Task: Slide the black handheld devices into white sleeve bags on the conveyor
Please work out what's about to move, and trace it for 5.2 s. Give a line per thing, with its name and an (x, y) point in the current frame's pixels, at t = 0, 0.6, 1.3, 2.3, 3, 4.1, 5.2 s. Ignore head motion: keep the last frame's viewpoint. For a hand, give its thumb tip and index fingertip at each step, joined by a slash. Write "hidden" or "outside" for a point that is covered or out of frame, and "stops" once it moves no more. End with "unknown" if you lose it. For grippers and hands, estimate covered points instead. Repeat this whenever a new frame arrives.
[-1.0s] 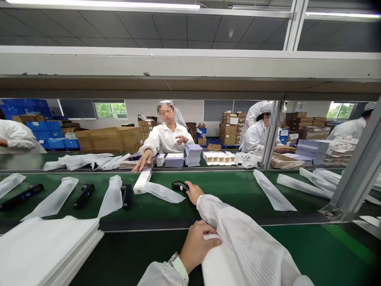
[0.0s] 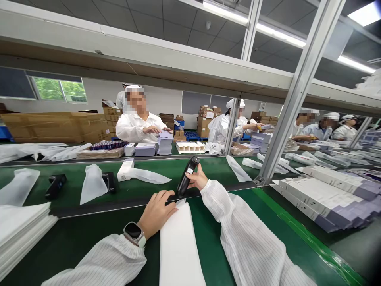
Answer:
black handheld device: (188, 176) (181, 181) hidden hidden hidden hidden hidden
black handheld device: (110, 182) (110, 182) (110, 182) (166, 162) (185, 155) hidden hidden
black handheld device: (55, 186) (55, 186) (55, 186) (55, 186) (55, 186) (55, 186) (177, 172)
white sleeve bag: (180, 245) (180, 240) (190, 172) (216, 164) stops
white sleeve bag: hidden hidden (179, 234) (178, 223) (179, 228) (179, 160) (219, 159)
white sleeve bag: hidden hidden hidden hidden hidden (179, 214) (178, 227)
left hand: (175, 207)/(173, 208) (178, 199)/(170, 205) (174, 191)/(172, 188) (173, 203)/(172, 208) (172, 203)/(166, 207) (172, 203)/(169, 207) (175, 201)/(171, 204)
right hand: (186, 173)/(191, 164) (180, 174)/(180, 170) (189, 164)/(191, 160) (166, 172)/(166, 168) (176, 174)/(180, 164) (177, 157)/(176, 155) (175, 172)/(180, 161)

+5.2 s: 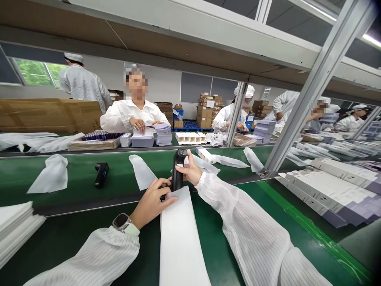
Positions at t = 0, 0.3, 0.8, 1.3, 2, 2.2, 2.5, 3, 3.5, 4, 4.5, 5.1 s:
black handheld device: (178, 168) (176, 168) (180, 178) hidden hidden hidden hidden hidden hidden hidden hidden hidden
black handheld device: (101, 174) (101, 174) (101, 174) (101, 174) (101, 174) (101, 174) (154, 162) (179, 158) (192, 183) hidden hidden hidden
white sleeve bag: (181, 237) (186, 216) (191, 223) (186, 213) (199, 161) (245, 156) stops
white sleeve bag: hidden hidden hidden hidden (179, 224) (179, 224) (178, 227) (179, 234) (183, 246) (180, 229) hidden (201, 159)
left hand: (176, 197)/(171, 200) (175, 184)/(168, 191) (178, 182)/(172, 191) (181, 169)/(180, 178) (176, 206)/(173, 203) (176, 204)/(172, 203) (175, 201)/(168, 205) (168, 200)/(170, 202) (170, 202)/(167, 205) (177, 177)/(170, 185) (163, 163)/(156, 176) (178, 195)/(174, 200)
right hand: (175, 166)/(181, 154) (175, 170)/(176, 165) (179, 164)/(173, 176) (191, 208)/(174, 179) (196, 157)/(200, 153) (166, 164)/(164, 157) (153, 174)/(156, 175) (179, 163)/(188, 148) (175, 179)/(183, 155) (182, 164)/(173, 180) (184, 190)/(164, 165) (199, 165)/(202, 160)

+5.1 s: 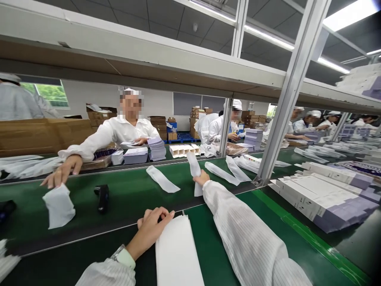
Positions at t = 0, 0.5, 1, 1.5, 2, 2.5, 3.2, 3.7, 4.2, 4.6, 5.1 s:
black handheld device: (102, 197) (102, 197) (152, 189) (184, 184) (186, 186) (187, 183) (174, 196) hidden hidden hidden hidden
black handheld device: (6, 211) (6, 211) (6, 211) (6, 211) (6, 211) (6, 211) (6, 211) (6, 211) (6, 211) (6, 211) (149, 173)
white sleeve bag: (195, 173) (241, 162) stops
white sleeve bag: (177, 253) (177, 253) (177, 253) (174, 252) (177, 255) (178, 258) (175, 250) hidden (194, 171) (226, 173) (226, 173)
left hand: (174, 213)/(171, 220) (170, 217)/(170, 218) (169, 218)/(170, 217) (169, 220)/(170, 224) (169, 219)/(171, 223) (170, 221)/(169, 226) (173, 206)/(168, 213) (179, 177)/(173, 188) (173, 221)/(171, 222) (169, 218)/(169, 221) (168, 217)/(167, 221)
right hand: (194, 178)/(197, 173) (122, 205)/(123, 192) unknown

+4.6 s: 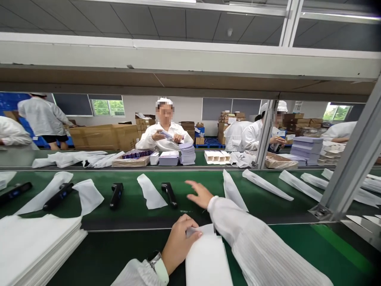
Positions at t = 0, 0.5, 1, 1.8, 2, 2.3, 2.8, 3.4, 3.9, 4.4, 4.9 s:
black handheld device: (170, 194) (188, 182) (211, 202) (216, 236) (211, 236) (213, 233) (234, 259) hidden hidden hidden hidden
black handheld device: (116, 195) (116, 195) (116, 195) (116, 195) (116, 195) (116, 195) (116, 195) (116, 195) (116, 195) (116, 195) (208, 190)
white sleeve bag: (207, 257) (204, 251) (209, 268) (211, 281) (211, 281) (211, 284) outside outside hidden (257, 191) (303, 204)
white sleeve bag: hidden hidden hidden hidden hidden hidden hidden hidden hidden (205, 262) (208, 277)
left hand: (200, 231)/(200, 235) (199, 230)/(199, 235) (204, 234)/(198, 237) (196, 204)/(194, 216) (198, 226)/(194, 233) (202, 243)/(195, 251) (208, 228)/(203, 240) (208, 229)/(202, 238) (193, 196)/(195, 204) (204, 241)/(196, 237) (200, 234)/(196, 241)
right hand: (190, 196)/(187, 182) (193, 187)/(194, 178) (204, 201)/(214, 171) (201, 203)/(201, 196) (201, 204)/(202, 198) (202, 206)/(202, 201) (211, 217)/(201, 228) (204, 225)/(203, 229) outside/(187, 236) (256, 187)/(259, 183) (208, 195)/(206, 184)

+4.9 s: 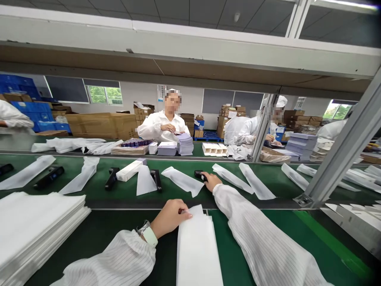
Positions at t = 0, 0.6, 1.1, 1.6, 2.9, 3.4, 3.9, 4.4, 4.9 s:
black handheld device: (202, 176) (205, 200) hidden hidden hidden hidden hidden hidden hidden
black handheld device: (157, 180) (157, 180) (157, 180) (157, 180) (199, 184) hidden hidden hidden hidden
black handheld device: (112, 178) (112, 178) (112, 178) (112, 178) (112, 178) (112, 178) (112, 178) (190, 173) (210, 171)
white sleeve bag: (198, 248) (200, 262) (194, 238) (247, 162) (281, 177) stops
white sleeve bag: hidden hidden hidden (196, 241) (198, 243) (187, 236) (239, 170) (285, 181) (285, 181)
white sleeve bag: hidden hidden hidden hidden hidden hidden (198, 249) (196, 237) (198, 240)
left hand: (193, 214)/(189, 221) (194, 218)/(190, 220) (195, 196)/(188, 203) (197, 228)/(192, 218) (193, 218)/(187, 220) (193, 191)/(185, 199) (197, 220)/(189, 219) (194, 217)/(190, 219) (192, 215)/(189, 219)
right hand: (203, 184)/(201, 173) (199, 187)/(207, 163) (197, 192)/(193, 197) (260, 148)/(256, 149) (200, 182)/(209, 161) (194, 201)/(188, 199) (242, 153)/(240, 158) (188, 180)/(190, 176) (202, 172)/(212, 159)

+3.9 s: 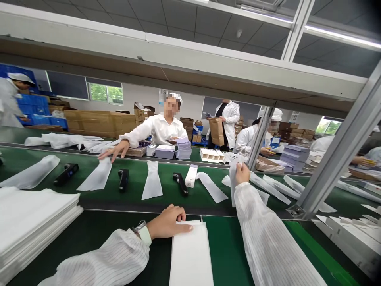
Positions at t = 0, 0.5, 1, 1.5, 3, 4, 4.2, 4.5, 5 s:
black handheld device: (180, 184) (186, 178) (203, 179) (194, 188) hidden hidden hidden hidden hidden
black handheld device: (123, 180) (123, 180) (123, 180) (123, 180) (123, 180) (200, 186) (197, 193) (192, 200) hidden
white sleeve bag: (235, 176) (281, 189) stops
white sleeve bag: (190, 254) (190, 242) (191, 245) (191, 232) (197, 174) (225, 184) stops
white sleeve bag: hidden hidden hidden hidden (190, 241) (192, 251) (193, 250) (204, 242) (198, 233)
left hand: (191, 224)/(184, 223) (188, 221)/(185, 223) (186, 219)/(183, 223) (190, 206)/(181, 212) (189, 223)/(184, 221) (187, 220)/(184, 222) (189, 219)/(184, 223) (193, 202)/(182, 212) (191, 190)/(180, 204)
right hand: (239, 160)/(236, 165) (185, 184)/(186, 179) (200, 176)/(209, 165) (189, 185)/(191, 181) (194, 180)/(194, 172) (195, 192)/(206, 169) (195, 186)/(201, 173) (196, 181)/(190, 196) (193, 241)/(180, 206)

